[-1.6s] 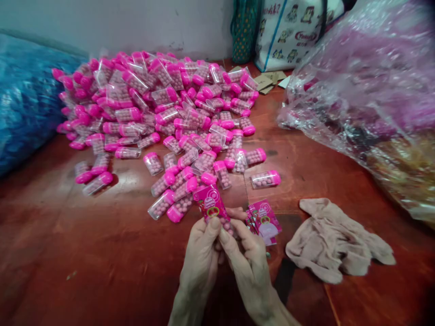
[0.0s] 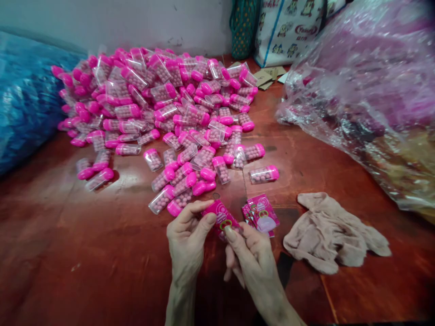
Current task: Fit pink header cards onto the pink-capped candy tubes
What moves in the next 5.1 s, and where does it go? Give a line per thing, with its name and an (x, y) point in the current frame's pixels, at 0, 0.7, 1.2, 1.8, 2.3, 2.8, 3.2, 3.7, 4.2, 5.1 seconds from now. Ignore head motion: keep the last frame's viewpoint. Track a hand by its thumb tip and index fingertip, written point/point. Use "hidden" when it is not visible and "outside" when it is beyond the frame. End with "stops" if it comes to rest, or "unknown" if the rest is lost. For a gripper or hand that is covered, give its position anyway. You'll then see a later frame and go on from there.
pink-capped candy tube: (224, 224) (146, 235) hidden hidden hidden hidden hidden hidden hidden hidden
pink printed label sleeve: (222, 219) (149, 235) hidden hidden hidden hidden hidden hidden hidden hidden
pink printed label sleeve: (263, 214) (263, 214) (263, 214) (263, 214) (263, 214) (259, 213) (259, 213) (271, 214) (254, 237) (228, 231)
left hand: (212, 216)/(207, 206) (137, 230)/(120, 225) unknown
right hand: (226, 228)/(225, 248) (234, 247)/(229, 268) (306, 236)/(310, 214) (341, 239)/(336, 230) (347, 228)/(340, 220) (266, 218)/(273, 222) (264, 217)/(267, 222) (283, 215)/(275, 218) (262, 233)/(258, 253) (245, 235)/(240, 250)

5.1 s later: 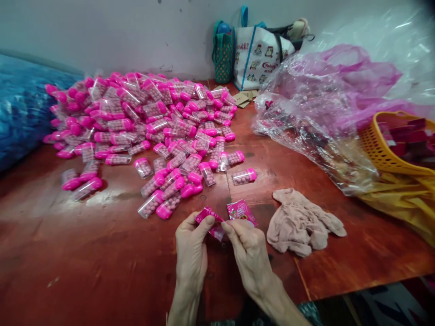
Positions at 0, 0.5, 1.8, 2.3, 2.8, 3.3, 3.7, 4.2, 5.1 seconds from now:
pink printed label sleeve: (212, 223) (212, 232) (183, 220) (178, 216) (184, 218) (183, 214) (185, 207) (184, 205) (186, 201)
pink-capped candy tube: (243, 177) (243, 177) (232, 183) (210, 219) (203, 231) (203, 231) (205, 224) (201, 226) (206, 223)
left hand: (215, 215)/(210, 216) (210, 223)/(210, 223) (171, 210)/(167, 207) (164, 207)/(161, 205) (170, 206)/(170, 207) (178, 204)/(176, 198) (189, 203)/(197, 202) (184, 212)/(202, 210) (188, 205)/(203, 200)
right hand: (226, 224)/(223, 239) (222, 225)/(229, 250) (227, 189)/(223, 183) (209, 220)/(210, 206) (202, 234)/(202, 221) (204, 235)/(201, 221) (209, 232)/(206, 214) (207, 236)/(202, 216) (210, 229)/(204, 216)

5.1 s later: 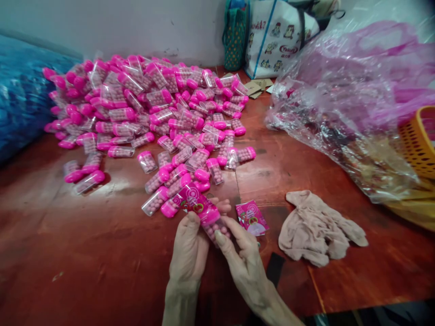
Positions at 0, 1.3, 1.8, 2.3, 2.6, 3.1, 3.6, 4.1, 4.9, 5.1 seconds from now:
pink printed label sleeve: (194, 202) (208, 195) (231, 192) (247, 191) (251, 194) (268, 196) (264, 193) (263, 195) (254, 193) (272, 200)
pink-capped candy tube: (215, 225) (217, 222) (242, 220) (253, 226) (252, 227) (256, 222) (253, 218) (258, 220) (242, 217) (258, 216)
left hand: (197, 207)/(213, 201) (218, 215)/(233, 213) (241, 213)/(246, 205) (257, 220)/(251, 212) (254, 221)/(250, 217) (251, 226)/(247, 220) (250, 226)/(243, 221) (259, 228)/(251, 222) (246, 223)/(239, 219) (254, 225)/(250, 219)
right hand: (220, 234)/(214, 219) (225, 239)/(220, 220) (247, 236)/(239, 215) (269, 213)/(259, 201) (260, 212)/(243, 217) (267, 207)/(258, 207) (254, 214)/(248, 221) (246, 211)/(250, 225) (249, 214)/(242, 225) (257, 208)/(252, 221)

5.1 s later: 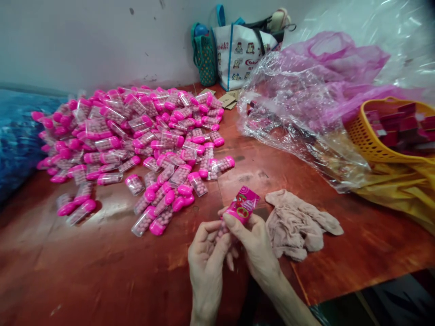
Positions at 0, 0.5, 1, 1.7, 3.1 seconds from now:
pink printed label sleeve: (242, 206) (233, 203) (224, 205) (229, 208) (197, 226)
pink-capped candy tube: (230, 224) (225, 224) (217, 230) (226, 230) (212, 245)
left hand: (228, 232)/(225, 228) (223, 230)/(219, 227) (219, 229)/(214, 226) (226, 229)/(221, 226) (210, 233)/(220, 233)
right hand: (225, 217)/(225, 229) (219, 221)/(213, 223) (223, 221)/(221, 242) (216, 219)/(214, 221) (208, 255)/(199, 247)

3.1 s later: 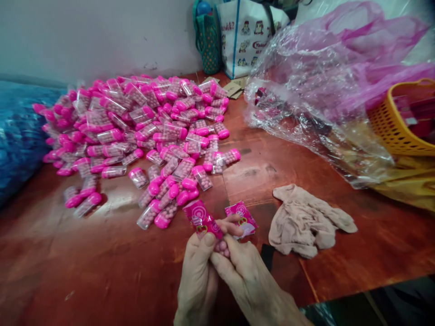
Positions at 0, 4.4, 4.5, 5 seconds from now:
left hand: (217, 230)/(226, 230) (250, 247)/(252, 229) (282, 244)/(289, 230) (258, 230)/(264, 224)
right hand: (214, 251)/(205, 242) (309, 230)/(312, 207) (313, 232)/(312, 210) (296, 210)/(294, 210)

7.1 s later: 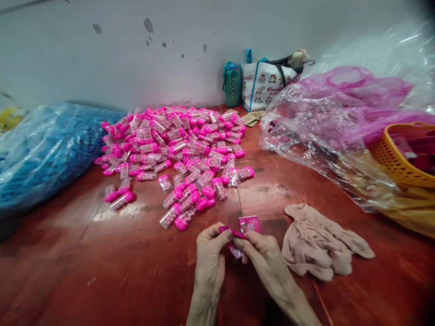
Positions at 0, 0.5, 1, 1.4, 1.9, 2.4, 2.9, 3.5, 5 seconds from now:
pink printed label sleeve: (234, 241) (227, 234) (228, 239) (227, 242) (214, 236) (214, 236) (221, 239) (189, 236) (190, 196)
left hand: (235, 228)/(231, 234) (227, 227)/(219, 217) (220, 231)/(221, 235) (224, 236)/(228, 238) (206, 223)/(208, 226) (207, 224)/(208, 227) (211, 227)/(216, 233) (180, 231)/(184, 233) (182, 192)/(185, 196)
right hand: (237, 236)/(239, 256) (236, 233)/(239, 254) (234, 238)/(236, 252) (232, 242)/(240, 260) (228, 241)/(227, 242) (226, 244)/(225, 242) (227, 239)/(229, 260) (215, 238)/(206, 228) (215, 200)/(215, 188)

